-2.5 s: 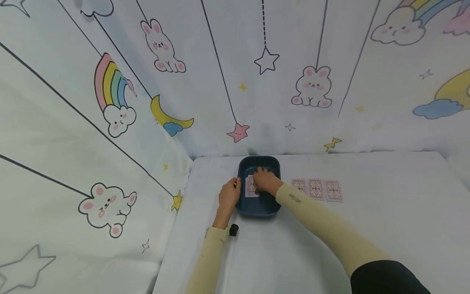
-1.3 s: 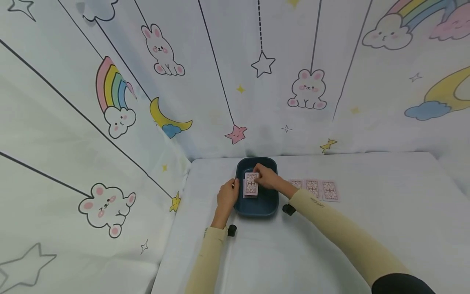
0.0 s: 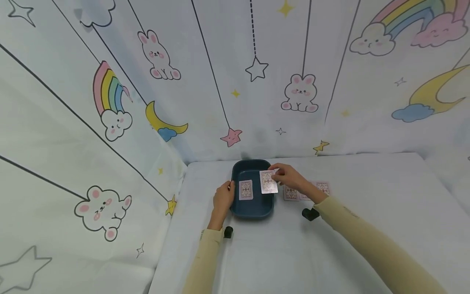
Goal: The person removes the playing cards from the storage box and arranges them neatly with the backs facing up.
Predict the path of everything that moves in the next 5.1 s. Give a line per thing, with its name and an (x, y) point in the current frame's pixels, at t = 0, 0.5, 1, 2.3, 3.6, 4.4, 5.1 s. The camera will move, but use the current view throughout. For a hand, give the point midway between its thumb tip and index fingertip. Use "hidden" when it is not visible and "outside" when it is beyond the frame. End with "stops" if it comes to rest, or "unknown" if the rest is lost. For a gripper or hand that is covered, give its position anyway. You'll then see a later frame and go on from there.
pink-backed playing card: (269, 182) (282, 182) (295, 182) (330, 188) (340, 191) stops
right hand: (272, 174) (285, 173) (297, 173) (333, 180) (344, 184) (345, 182) (312, 182)

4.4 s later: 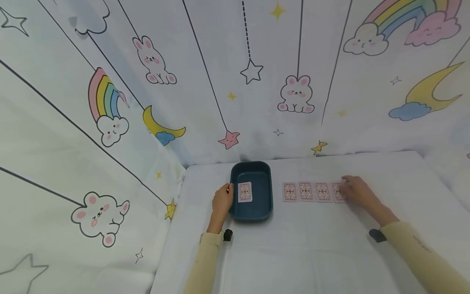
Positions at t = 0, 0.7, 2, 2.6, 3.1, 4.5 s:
right hand: (344, 182) (311, 182) (254, 178) (243, 186) (246, 189) (251, 181)

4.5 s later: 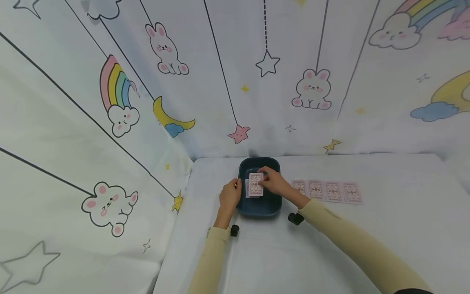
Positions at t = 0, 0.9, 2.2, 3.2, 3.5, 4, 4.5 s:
pink-backed playing card: (256, 184) (275, 183) (304, 184) (324, 191) (330, 192) (339, 192) (352, 192)
right hand: (260, 178) (278, 176) (308, 177) (327, 184) (332, 184) (342, 185) (354, 185)

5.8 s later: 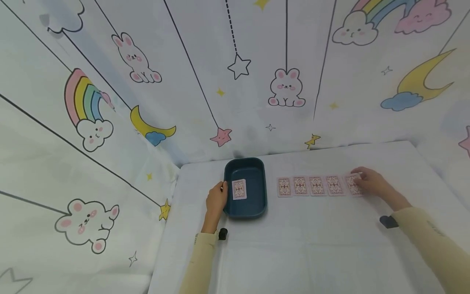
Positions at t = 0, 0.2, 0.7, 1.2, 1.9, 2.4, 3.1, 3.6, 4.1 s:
right hand: (356, 177) (357, 177) (357, 176) (353, 173) (314, 175) (293, 172) (261, 168) (237, 173) (238, 180)

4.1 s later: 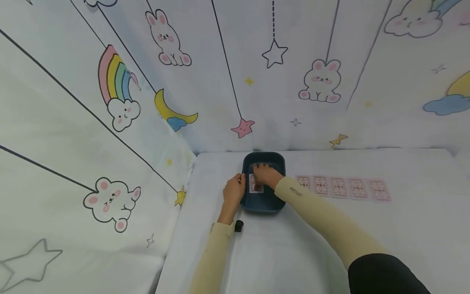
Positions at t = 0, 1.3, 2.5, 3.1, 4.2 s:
pink-backed playing card: (256, 184) (258, 178) (282, 177) (295, 175) (321, 179)
right hand: (257, 175) (261, 171) (283, 169) (298, 166) (324, 169)

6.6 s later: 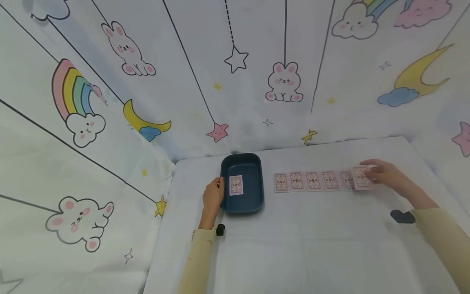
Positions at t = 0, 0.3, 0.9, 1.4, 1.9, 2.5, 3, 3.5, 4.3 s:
right hand: (364, 169) (371, 170) (370, 171) (369, 166) (321, 161) (287, 162) (264, 166) (242, 172) (234, 183)

